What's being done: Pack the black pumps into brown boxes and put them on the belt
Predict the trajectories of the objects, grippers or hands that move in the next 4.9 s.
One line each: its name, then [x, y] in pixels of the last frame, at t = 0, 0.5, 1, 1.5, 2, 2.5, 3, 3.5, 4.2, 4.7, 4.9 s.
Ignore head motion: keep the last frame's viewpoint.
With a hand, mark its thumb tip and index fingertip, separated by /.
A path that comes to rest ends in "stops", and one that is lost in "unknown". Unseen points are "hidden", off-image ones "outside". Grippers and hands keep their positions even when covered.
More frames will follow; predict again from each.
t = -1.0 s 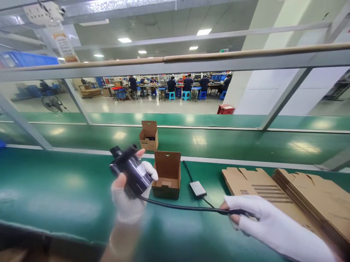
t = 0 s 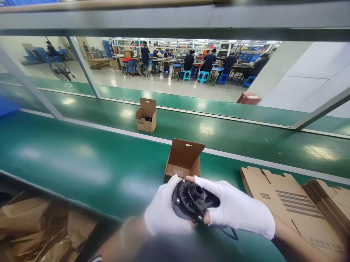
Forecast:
black pump with cable and controller: [191, 201] [147, 157] [157, 154] [160, 160] [146, 173] [171, 154] [177, 165] [180, 164] [200, 174] [193, 166] [187, 160]
left hand: [198, 221]/[190, 189] [184, 210]/[173, 173] [184, 200]/[180, 179] [188, 204]/[181, 188] [189, 210]/[179, 188] [168, 164]/[168, 154] [168, 168]/[170, 156] [167, 173]/[166, 160] [192, 180]/[192, 167] [193, 185]/[190, 170] [191, 185]/[189, 169]
right hand: [201, 220]/[185, 178] [192, 200]/[180, 176] [199, 199]/[186, 175] [199, 205]/[188, 181] [196, 206]/[187, 184] [184, 159]/[182, 152] [175, 173]/[174, 171] [197, 197]/[197, 197] unknown

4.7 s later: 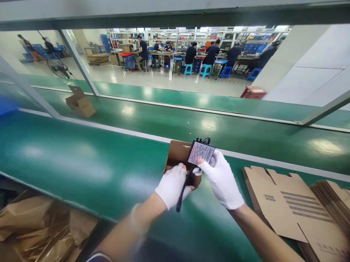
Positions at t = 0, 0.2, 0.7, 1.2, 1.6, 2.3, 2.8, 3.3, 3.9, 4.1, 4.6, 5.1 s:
black pump with cable and controller: [189, 175] [183, 167] [172, 160] [172, 157] [174, 160] [194, 149] [197, 119] [187, 118] stops
brown cardboard box: [182, 164] [181, 164] [182, 161] [181, 159] [181, 156] [194, 150] [197, 117] [187, 117] stops
brown cardboard box: [293, 205] [293, 205] [293, 205] [293, 205] [293, 205] [293, 205] [306, 216] [309, 209] [239, 220] [219, 223] [230, 234] [241, 259]
left hand: [192, 187]/[189, 171] [190, 188]/[188, 171] [175, 190]/[181, 179] [175, 191]/[182, 180] [176, 192]/[183, 181] [180, 174]/[180, 153] [191, 132]/[184, 124] [207, 160]/[202, 153] [206, 172]/[199, 176] [203, 186]/[197, 191] outside/[218, 199] outside/[225, 237]
right hand: [198, 156]/[201, 151] [191, 161]/[194, 150] [191, 169]/[187, 169] [192, 169]/[195, 171] [187, 173]/[185, 170] [210, 164]/[204, 163] [299, 173]/[301, 179] [294, 159]/[303, 167] [278, 215]/[277, 214] [244, 206]/[239, 199] outside/[236, 257] [277, 224]/[253, 204]

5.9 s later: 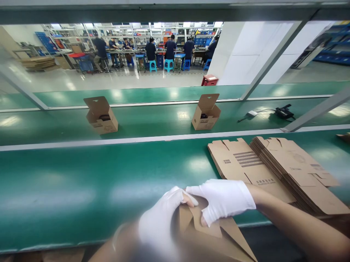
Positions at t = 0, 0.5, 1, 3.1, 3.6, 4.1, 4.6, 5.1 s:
brown cardboard box: [211, 233] [187, 208] [164, 181] hidden hidden [134, 149] stops
black pump with cable and controller: [284, 112] [284, 112] [284, 112] hidden hidden [178, 155] [89, 222] [130, 249]
left hand: [194, 260]/[193, 211] [174, 205]/[175, 169] [150, 165]/[146, 149] unknown
right hand: [203, 227]/[195, 205] [208, 197]/[196, 175] [195, 188]/[179, 186] unknown

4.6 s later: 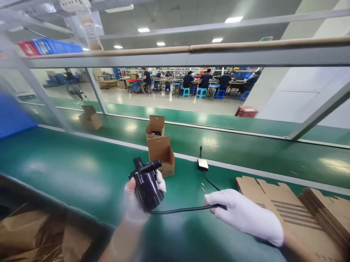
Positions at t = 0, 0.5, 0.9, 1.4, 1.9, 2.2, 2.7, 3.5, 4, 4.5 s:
brown cardboard box: [161, 157] [161, 157] [161, 157] [163, 160] [169, 162] [169, 160] [170, 160] [171, 163] [174, 163] [174, 162]
black pump with cable and controller: [147, 185] [164, 214] [149, 181] [157, 150] [167, 165] [169, 164] [175, 163] [172, 164] [169, 163] [170, 161]
left hand: [137, 177]/[155, 169] [168, 237]/[180, 228] [154, 196]/[162, 174] [153, 166]/[151, 154] [157, 170]/[155, 158] [159, 170]/[157, 157] [172, 177]/[174, 163] [176, 181]/[174, 172] [159, 175]/[155, 158] [168, 175]/[167, 156]
right hand: [214, 207]/[208, 214] [170, 196]/[168, 195] [163, 198]/[156, 177] [159, 153]/[159, 150] [161, 171]/[163, 171] [186, 178]/[187, 180] [198, 219]/[189, 203] [174, 163]/[170, 161] [179, 170]/[173, 169] [177, 166]/[174, 162]

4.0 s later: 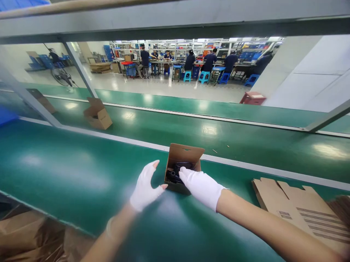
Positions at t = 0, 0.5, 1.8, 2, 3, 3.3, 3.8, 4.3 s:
brown cardboard box: [183, 169] [184, 167] [113, 113] stops
black pump with cable and controller: [179, 173] [179, 169] [202, 127] stops
brown cardboard box: [304, 217] [304, 217] [318, 238] [307, 240] [227, 251] outside outside outside
left hand: [166, 185]/[160, 163] [177, 185]/[174, 158] [215, 171]/[211, 155] [217, 155]/[210, 142] [227, 223]/[213, 183] outside/[222, 221] outside outside/[240, 247]
right hand: [191, 178]/[183, 174] [186, 171]/[181, 164] [310, 184]/[316, 192] unknown

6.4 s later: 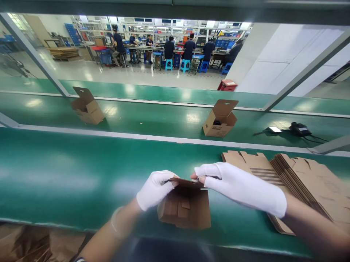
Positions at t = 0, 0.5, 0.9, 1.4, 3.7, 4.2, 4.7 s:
brown cardboard box: [184, 204] [176, 184] [152, 138] stops
black pump with cable and controller: [299, 130] [299, 130] [299, 130] hidden [235, 120] [222, 128] [229, 177]
left hand: [178, 181]/[182, 184] [165, 165]/[169, 164] [144, 157]/[153, 154] [159, 162]/[163, 162] unknown
right hand: [201, 177]/[199, 187] [190, 127]/[186, 125] [190, 145]/[189, 143] [188, 150]/[186, 151] [217, 146]/[212, 147] [226, 129]/[225, 130] [222, 162]/[209, 169]

